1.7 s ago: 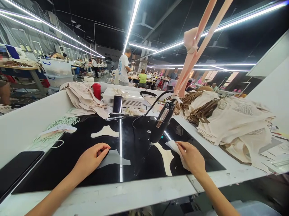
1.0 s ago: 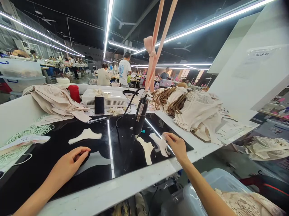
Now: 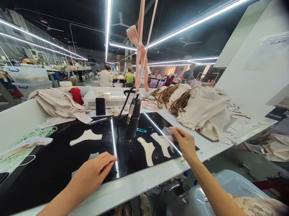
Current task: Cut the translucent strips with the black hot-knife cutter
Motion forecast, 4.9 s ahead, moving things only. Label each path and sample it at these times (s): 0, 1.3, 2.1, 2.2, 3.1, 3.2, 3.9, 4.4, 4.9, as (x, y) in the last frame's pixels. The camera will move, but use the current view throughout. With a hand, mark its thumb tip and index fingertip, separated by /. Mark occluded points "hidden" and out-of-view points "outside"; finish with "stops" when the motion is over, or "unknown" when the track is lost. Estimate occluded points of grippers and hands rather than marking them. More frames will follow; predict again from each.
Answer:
translucent curved strip: (167, 132) (153, 143) (141, 159) (137, 160) (105, 175) (103, 172) (106, 170) (106, 167) (106, 167)
small folded translucent strip: hidden (141, 158) (117, 137) stops
left hand: (112, 161)/(117, 163) (139, 156)/(141, 163) (111, 137)/(112, 132) (114, 140)/(116, 137) (112, 166)/(108, 172) (111, 162)/(107, 170) (102, 158)/(99, 168) (98, 157)/(93, 169) (96, 157)/(89, 171)
right hand: (171, 129)/(168, 129) (162, 139)/(159, 138) (147, 149)/(144, 151) (143, 151)/(140, 152) (122, 157)/(116, 153) (113, 171)/(108, 165) (113, 167)/(118, 178) (117, 162)/(122, 172) (118, 161)/(126, 174)

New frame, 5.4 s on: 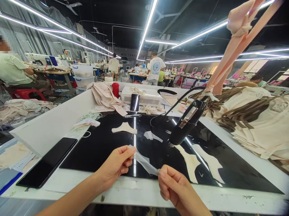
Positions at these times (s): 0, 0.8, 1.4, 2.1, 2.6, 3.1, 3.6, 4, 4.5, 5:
translucent curved strip: (145, 163) (146, 158) (149, 165) (151, 175) (152, 167) (142, 169) (136, 153) (133, 153) stops
left hand: (138, 148)/(129, 157) (135, 152)/(131, 156) (137, 158)/(135, 160) (150, 175)/(148, 175) (149, 170)/(143, 171) (146, 166)/(145, 170) (133, 150)/(132, 151) (128, 150)/(126, 156) stops
right hand: (160, 168)/(167, 184) (161, 164)/(164, 174) (161, 172)/(162, 177) (147, 174)/(149, 187) (155, 165)/(152, 171) (154, 164)/(148, 160) (141, 153)/(139, 156) (138, 153)/(135, 153) (138, 152)/(136, 154) (138, 152)/(136, 156)

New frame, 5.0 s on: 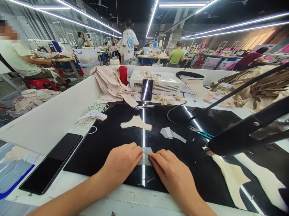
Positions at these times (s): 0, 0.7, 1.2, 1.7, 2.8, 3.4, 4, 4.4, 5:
black hot-knife cutter: (251, 129) (251, 129) (251, 129) (251, 129) (251, 129) (251, 129) (231, 119) (206, 122) (212, 121)
translucent curved strip: (147, 156) (148, 152) (149, 151) (149, 150) (148, 151) (156, 165) stops
left hand: (139, 153)/(138, 157) (150, 160)/(151, 159) (151, 162)/(152, 157) (151, 162)/(152, 156) (155, 167)/(153, 157) (160, 179)/(156, 168) stops
right hand: (154, 157)/(151, 159) (154, 157)/(151, 160) (155, 157)/(151, 160) (156, 157)/(151, 153) (155, 158)/(150, 153) unknown

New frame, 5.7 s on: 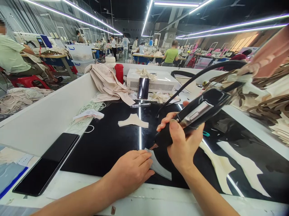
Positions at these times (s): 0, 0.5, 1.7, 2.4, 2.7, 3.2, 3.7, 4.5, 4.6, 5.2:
black hot-knife cutter: (193, 116) (189, 116) (232, 151) (257, 146) (257, 146) (244, 144) (244, 145) (249, 152) (258, 151) (178, 128)
translucent curved strip: (153, 161) (153, 161) (151, 156) (151, 155) (146, 156) stops
translucent curved strip: (153, 161) (153, 161) (151, 156) (151, 155) (146, 156) stops
left hand: (156, 171)/(154, 162) (156, 171)/(154, 162) (155, 170)/(152, 161) (163, 173)/(163, 169) (165, 172)/(165, 168) (164, 171)/(164, 172) (165, 173)/(165, 174) (149, 171)/(154, 164) (138, 166)/(143, 157) (124, 160)/(128, 157)
right hand: (170, 118)/(184, 108) (166, 117)/(179, 106) (204, 149)/(215, 127) (217, 144)/(234, 125) (216, 144)/(232, 130) (207, 143)/(222, 136) (207, 145)/(222, 141) (212, 152)/(228, 128) (214, 150)/(229, 127) (151, 134)/(165, 115)

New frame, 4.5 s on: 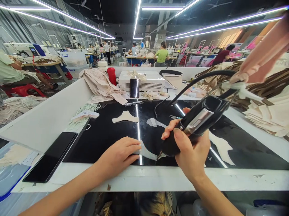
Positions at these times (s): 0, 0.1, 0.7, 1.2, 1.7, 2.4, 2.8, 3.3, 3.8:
black hot-knife cutter: (196, 124) (199, 122) (148, 113) (139, 114) (140, 118) (163, 123) (171, 116) (162, 109) (159, 110)
left hand: (139, 156)/(143, 151) (130, 154)/(134, 146) (118, 150)/(121, 148) (116, 146)/(121, 144) (116, 147)/(122, 145) (117, 156)/(127, 155) (120, 157)/(129, 157) (133, 159)/(139, 143) (134, 165)/(139, 143)
right hand: (174, 128)/(186, 111) (174, 126)/(186, 110) (130, 119)/(142, 105) (123, 120)/(134, 106) (122, 124)/(134, 109) (144, 127)/(156, 111) (153, 121)/(165, 105) (144, 113)/(158, 98) (141, 116)/(153, 101)

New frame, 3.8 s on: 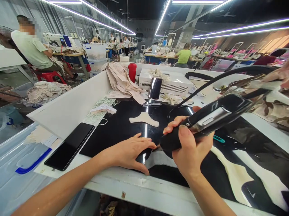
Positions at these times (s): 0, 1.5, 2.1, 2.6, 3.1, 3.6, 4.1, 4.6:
black hot-knife cutter: (206, 122) (239, 128) (229, 129) (224, 126) (229, 134) (237, 147) (248, 139) (244, 128)
translucent curved strip: (158, 158) (154, 154) (153, 157) (153, 158) (153, 158) (153, 158) (159, 152) (160, 151)
translucent curved strip: (158, 158) (154, 154) (153, 157) (153, 158) (153, 158) (153, 158) (159, 152) (160, 151)
left hand: (150, 174)/(157, 150) (142, 150)/(142, 153) (153, 173)/(162, 155) (154, 175)/(162, 152) (154, 178)/(164, 154) (154, 180)/(165, 153) (153, 169)/(157, 159) (153, 171)/(159, 163)
right hand: (177, 124)/(194, 108) (204, 127)/(222, 114) (191, 131)/(210, 117) (190, 129)/(208, 114) (190, 135)/(209, 117) (196, 149)/(210, 125) (208, 140)/(229, 123) (203, 128)/(227, 115)

